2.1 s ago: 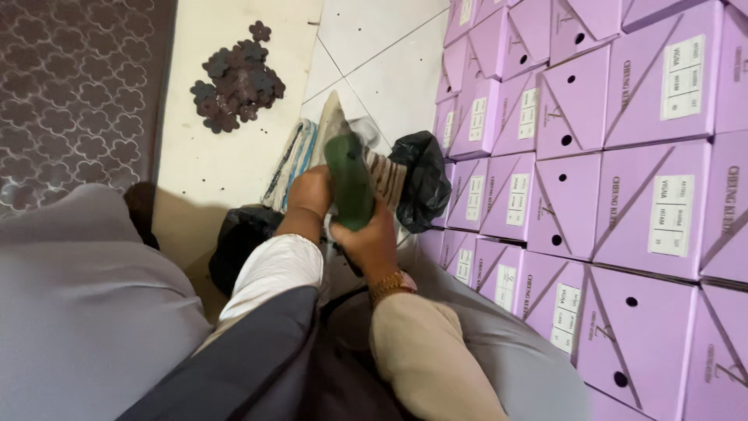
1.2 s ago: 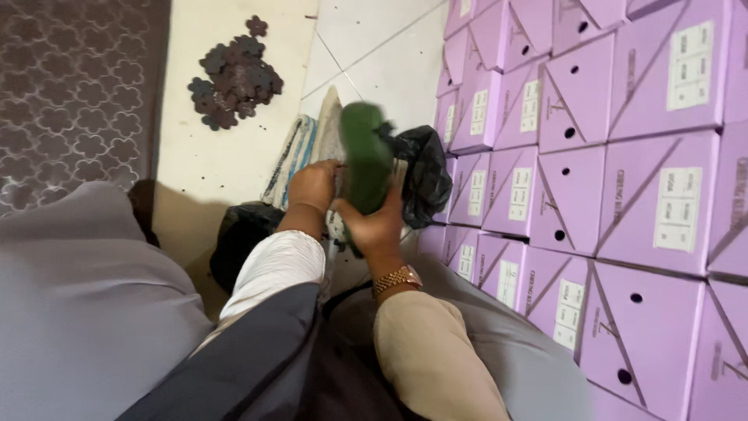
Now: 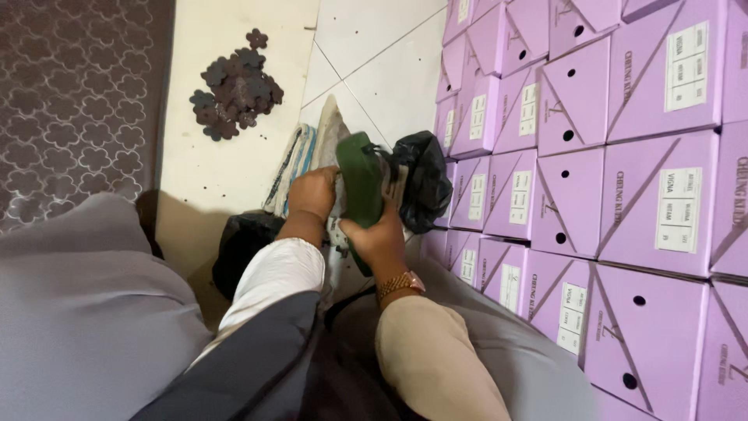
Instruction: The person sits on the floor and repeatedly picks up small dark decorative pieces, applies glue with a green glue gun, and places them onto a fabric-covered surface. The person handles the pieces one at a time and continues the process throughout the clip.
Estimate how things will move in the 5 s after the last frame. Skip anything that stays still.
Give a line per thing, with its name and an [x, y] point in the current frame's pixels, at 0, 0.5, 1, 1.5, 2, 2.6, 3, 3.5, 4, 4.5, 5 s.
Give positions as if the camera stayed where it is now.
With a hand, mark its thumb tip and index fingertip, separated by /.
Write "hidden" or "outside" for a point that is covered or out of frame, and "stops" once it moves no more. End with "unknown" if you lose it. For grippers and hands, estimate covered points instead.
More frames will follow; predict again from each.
green plastic shoe last: [360, 187] [384, 174] [426, 158] [390, 152] [369, 173] [381, 167] [362, 194] [367, 199] [359, 197] stops
thin metal hole punch: [342, 174] [341, 174] [340, 175] [342, 176] [341, 173] [340, 173] [338, 177] hidden hidden hidden [355, 156]
dark flower-shaped piece: hidden hidden hidden hidden hidden hidden hidden [327, 183] [329, 184] [331, 185] [338, 136]
left hand: [328, 178]/[338, 170] [329, 180]/[336, 176] [329, 180]/[337, 174] [328, 181]/[338, 175] [330, 179]/[338, 175] [328, 179]/[336, 173] [330, 179]/[337, 176] [329, 198]/[324, 170] [325, 197]/[321, 175] [323, 181]/[322, 180] [339, 143]/[333, 130]
right hand: [341, 222]/[367, 197] [347, 209]/[378, 180] [356, 196]/[388, 170] [352, 197]/[383, 173] [346, 207]/[382, 180] [349, 200]/[381, 180] [342, 219]/[366, 199] [343, 210]/[369, 206] [340, 192]/[347, 166] [335, 195]/[339, 190] [360, 170]/[367, 165]

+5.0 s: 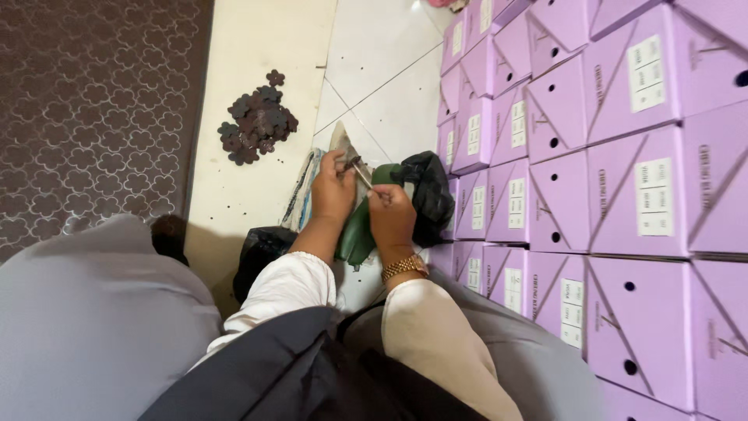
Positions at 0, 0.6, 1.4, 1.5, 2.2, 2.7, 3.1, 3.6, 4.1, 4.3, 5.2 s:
thin metal hole punch: [366, 180] [477, 138] [464, 145] [461, 145] [528, 162] [483, 174] [465, 181] [476, 211] [492, 255] [491, 249] [451, 197]
dark flower-shaped piece: [349, 163] [460, 113] [462, 122] [459, 122] [305, 151] [294, 157] [284, 162] [284, 162] [281, 176] [280, 174] hidden
left hand: [351, 169]/[345, 157] [450, 122]/[448, 113] [439, 129]/[437, 120] [434, 126]/[432, 118] [298, 137]/[307, 137] [281, 144]/[275, 140] [294, 267]/[289, 266] [296, 195]/[294, 194] [279, 192]/[268, 181] [274, 184]/[269, 176] [279, 274]/[273, 280]
right hand: [371, 193]/[377, 188] [485, 157]/[488, 155] [478, 155]/[463, 170] [475, 156]/[457, 175] [550, 182]/[521, 202] [512, 193]/[489, 211] [493, 199]/[472, 216] [508, 235]/[489, 248] [524, 275]/[513, 276] [525, 271]/[511, 274] [483, 221]/[472, 225]

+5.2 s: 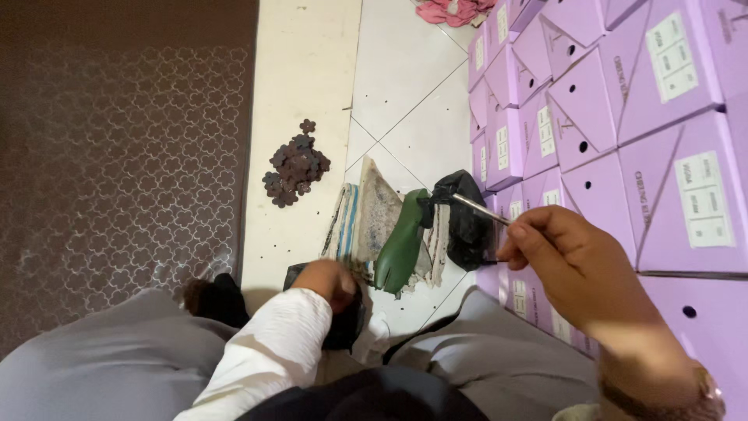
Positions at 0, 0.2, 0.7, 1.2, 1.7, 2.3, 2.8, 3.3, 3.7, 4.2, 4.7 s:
thin metal hole punch: [484, 210] [468, 210] [470, 205] [474, 194] [465, 204] [462, 210] [462, 211] [456, 194] [440, 212] [422, 220] [415, 225]
dark flower-shaped piece: hidden hidden hidden hidden [339, 277] [333, 278] [327, 275] [383, 221] [405, 215] [406, 221] [396, 226]
left hand: [340, 299]/[336, 305] [328, 286]/[324, 285] [334, 292]/[331, 293] [332, 291]/[328, 289] [343, 265]/[349, 269] [335, 273]/[351, 269] [335, 265]/[350, 255] [371, 229]/[377, 201] [396, 221]/[398, 199] [342, 314]/[342, 309] [395, 234]/[391, 228]
right hand: [521, 232]/[511, 237] [500, 229]/[495, 236] [499, 220]/[493, 228] [501, 207]/[498, 220] [491, 216]/[490, 225] [487, 220]/[487, 228] [485, 220]/[484, 226] [450, 194]/[447, 189] [420, 214]/[428, 215] [406, 224]/[413, 219] [404, 228]/[406, 225]

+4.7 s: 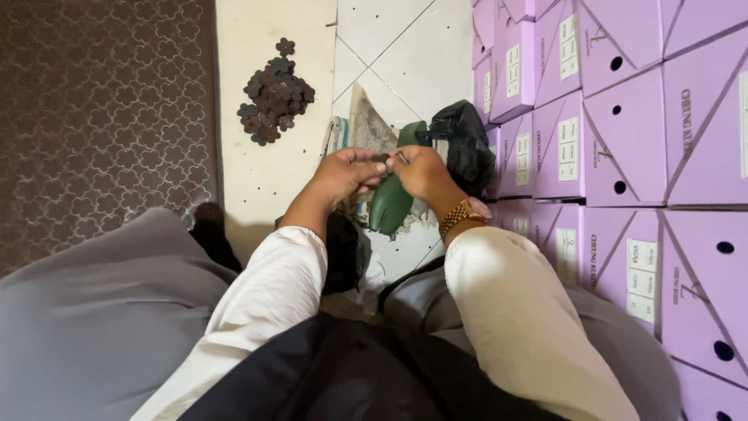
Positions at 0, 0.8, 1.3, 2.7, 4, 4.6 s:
thin metal hole punch: [402, 158] [397, 144] [387, 144] [383, 166] stops
dark flower-shaped piece: [382, 159] [381, 148] [375, 144] [376, 167] [370, 171] [369, 171]
left hand: [381, 168]/[376, 162] [368, 145]/[377, 146] [373, 152]/[373, 136] [371, 170]/[371, 168] [364, 181]/[364, 173] [364, 184]/[358, 175]
right hand: [391, 162]/[393, 158] [405, 142]/[398, 140] [396, 149]/[390, 143] [389, 171]/[387, 163] [388, 175]/[381, 172] [387, 176]/[379, 170]

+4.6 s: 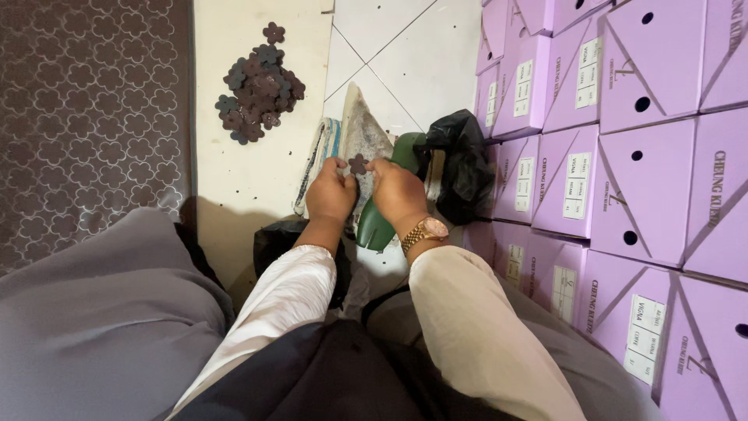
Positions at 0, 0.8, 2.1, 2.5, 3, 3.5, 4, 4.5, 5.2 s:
green plastic shoe last: [376, 213] [376, 213] [376, 213] [376, 213] [376, 213] [376, 213] [376, 213] [394, 187] [406, 188]
left hand: [352, 177]/[346, 167] [354, 177]/[357, 167] [353, 173]/[354, 164] [353, 175]/[349, 163] [321, 175]/[316, 145] [368, 170]/[371, 155] [366, 166]/[368, 155] [368, 159]/[367, 154] [363, 169]/[368, 159]
right hand: [377, 172]/[370, 165] [374, 172]/[375, 168] [374, 168]/[376, 165] [373, 168]/[376, 164] [371, 168]/[375, 167] [366, 169]/[372, 167] [367, 167]/[376, 153] [373, 195]/[423, 180] [383, 204]/[417, 191]

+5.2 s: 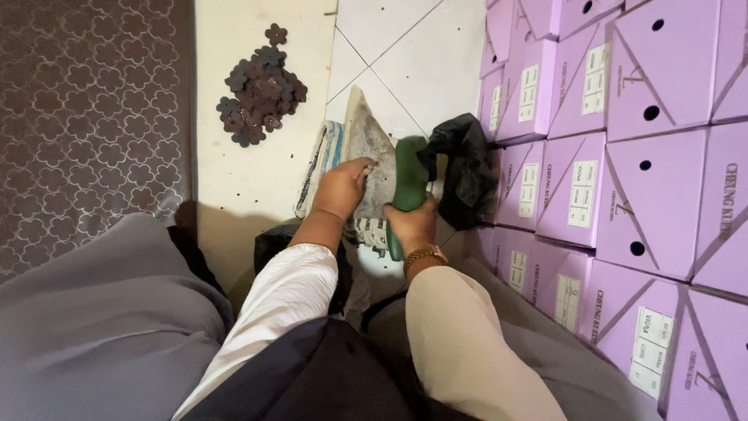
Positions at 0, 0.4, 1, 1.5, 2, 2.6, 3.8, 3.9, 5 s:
green plastic shoe last: [408, 191] [414, 191] [407, 193] [411, 194] [412, 152] [409, 150] [418, 165] [390, 185] [387, 185]
thin metal hole punch: [369, 166] [362, 150] [355, 150] [371, 161] [384, 157] [378, 159] [376, 161] hidden hidden
right hand: [384, 206]/[418, 193] [390, 210]/[427, 197] [380, 212]/[420, 198] [385, 212]/[418, 201] [385, 190]/[416, 157] [381, 188]/[426, 155] [376, 197]/[405, 166] [375, 207]/[397, 177] [375, 209]/[398, 177]

